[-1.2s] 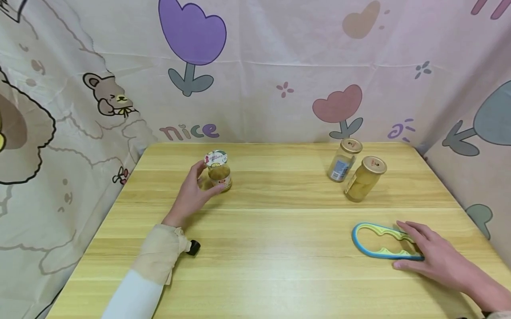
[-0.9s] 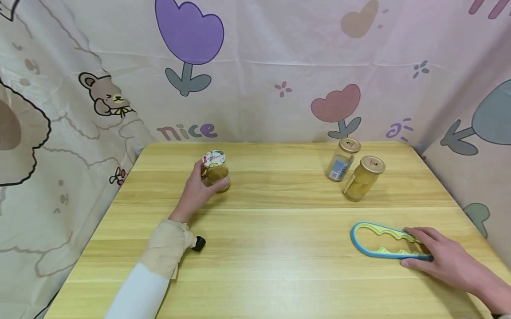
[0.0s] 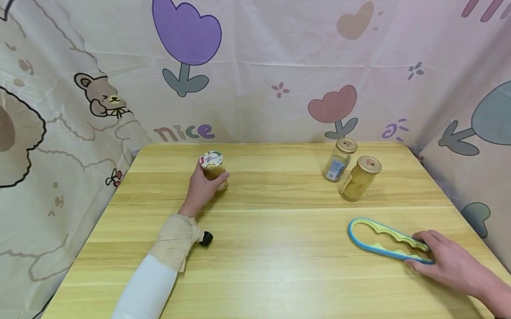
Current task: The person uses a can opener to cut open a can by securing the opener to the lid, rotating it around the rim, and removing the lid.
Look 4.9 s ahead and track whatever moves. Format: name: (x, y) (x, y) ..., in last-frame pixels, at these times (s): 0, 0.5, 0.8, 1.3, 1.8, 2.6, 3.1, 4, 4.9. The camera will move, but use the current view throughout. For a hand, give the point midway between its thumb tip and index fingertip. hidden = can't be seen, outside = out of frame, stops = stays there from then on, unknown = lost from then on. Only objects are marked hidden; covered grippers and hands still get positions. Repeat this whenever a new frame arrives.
blue and yellow jar opener: (385, 241) (383, 238) (370, 236) (331, 214) (299, 195) (250, 180) (239, 194) stops
small glass jar of yellow fruit: (215, 175) (213, 177) (212, 179) (212, 184) (213, 192) (218, 201) (225, 208) stops
white lid with colorful print: (211, 159) (209, 161) (208, 164) (207, 169) (209, 176) (214, 185) (222, 188) stops
left hand: (212, 164) (210, 166) (210, 169) (211, 175) (213, 184) (220, 194) (229, 200) stops
right hand: (407, 253) (400, 252) (387, 249) (345, 226) (313, 207) (265, 194) (254, 208) stops

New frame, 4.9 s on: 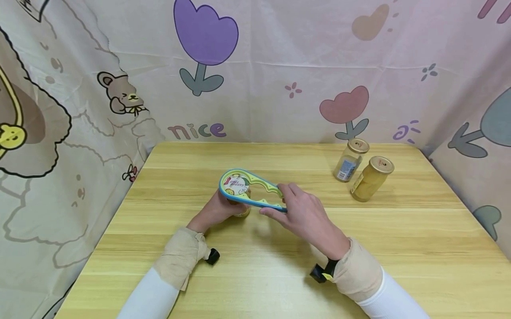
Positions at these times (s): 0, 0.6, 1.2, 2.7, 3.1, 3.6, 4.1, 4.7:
white lid with colorful print: (236, 184) (236, 185) (237, 186) (240, 192) stops
left hand: (243, 199) (244, 199) (244, 200) (247, 210) stops

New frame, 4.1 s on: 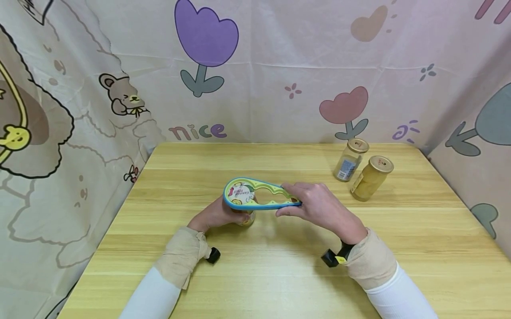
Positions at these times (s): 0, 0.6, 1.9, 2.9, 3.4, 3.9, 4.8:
blue and yellow jar opener: (260, 194) (260, 195) (264, 194) (270, 189) (268, 225) (264, 242) (263, 243)
small glass jar of yellow fruit: (245, 213) (245, 214) (246, 215) (243, 201) stops
white lid with colorful print: (241, 192) (242, 194) (244, 192) (250, 179) (246, 216) (240, 235) (241, 233)
left hand: (248, 210) (248, 211) (247, 207) (248, 202) stops
right hand: (274, 205) (274, 204) (278, 204) (287, 216) (282, 240) (277, 253) (271, 256)

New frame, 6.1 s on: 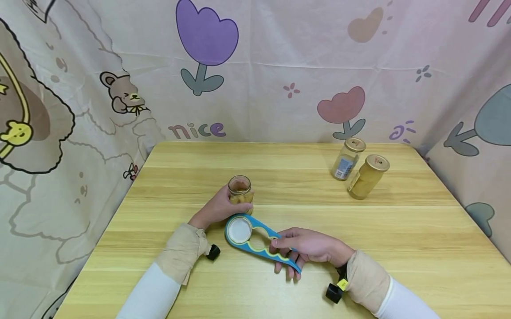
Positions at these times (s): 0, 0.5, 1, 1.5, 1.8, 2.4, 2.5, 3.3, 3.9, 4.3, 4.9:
blue and yellow jar opener: (260, 240) (260, 240) (261, 242) (259, 242) (259, 242) (278, 229) (285, 219) (350, 151) (371, 158) (371, 158) (415, 152)
left hand: (246, 198) (246, 198) (245, 197) (245, 197) (246, 197) (246, 197) (245, 197) (246, 198) (247, 198) (247, 197) (233, 167)
right hand: (267, 252) (269, 256) (270, 260) (270, 261) (273, 260) (299, 235) (304, 227) (357, 171) (373, 162) (371, 157) (412, 151)

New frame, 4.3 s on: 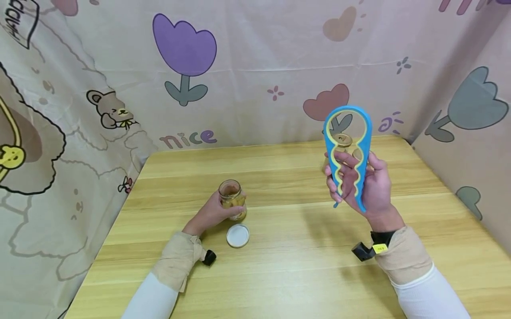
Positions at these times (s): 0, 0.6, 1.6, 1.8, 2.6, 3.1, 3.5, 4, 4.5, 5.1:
blue and yellow jar opener: (348, 155) (389, 146) (403, 154) (404, 156) (407, 155) (404, 158) (395, 160) (385, 165) (372, 170) (359, 175)
gold-lidded jar with blue label: (339, 152) (339, 152) (339, 152) (339, 152) (338, 153) (326, 159) (315, 162) (307, 167) (301, 175) (290, 181)
left hand: (237, 201) (219, 173) (320, 160) (323, 154) (341, 143) (331, 149) (319, 152) (314, 157) (306, 166) (297, 174)
right hand: (349, 154) (386, 145) (404, 137) (407, 138) (404, 145) (400, 145) (391, 148) (380, 153) (368, 157) (356, 162)

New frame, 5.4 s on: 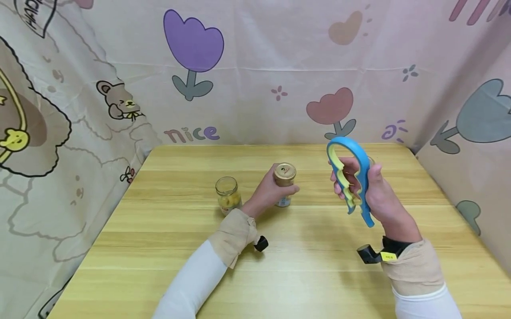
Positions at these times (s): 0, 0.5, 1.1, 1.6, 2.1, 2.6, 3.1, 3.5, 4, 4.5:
blue and yellow jar opener: (351, 178) (340, 181) (331, 183) (315, 186) (299, 185) (285, 184) (280, 184) stops
gold-lidded jar with blue label: (283, 184) (276, 188) (268, 192) (267, 193) (267, 192) (266, 193) (267, 197) stops
left hand: (291, 178) (283, 182) (274, 187) stops
right hand: (349, 166) (336, 165) (324, 173) (307, 185) (294, 186) (277, 186) (271, 189) stops

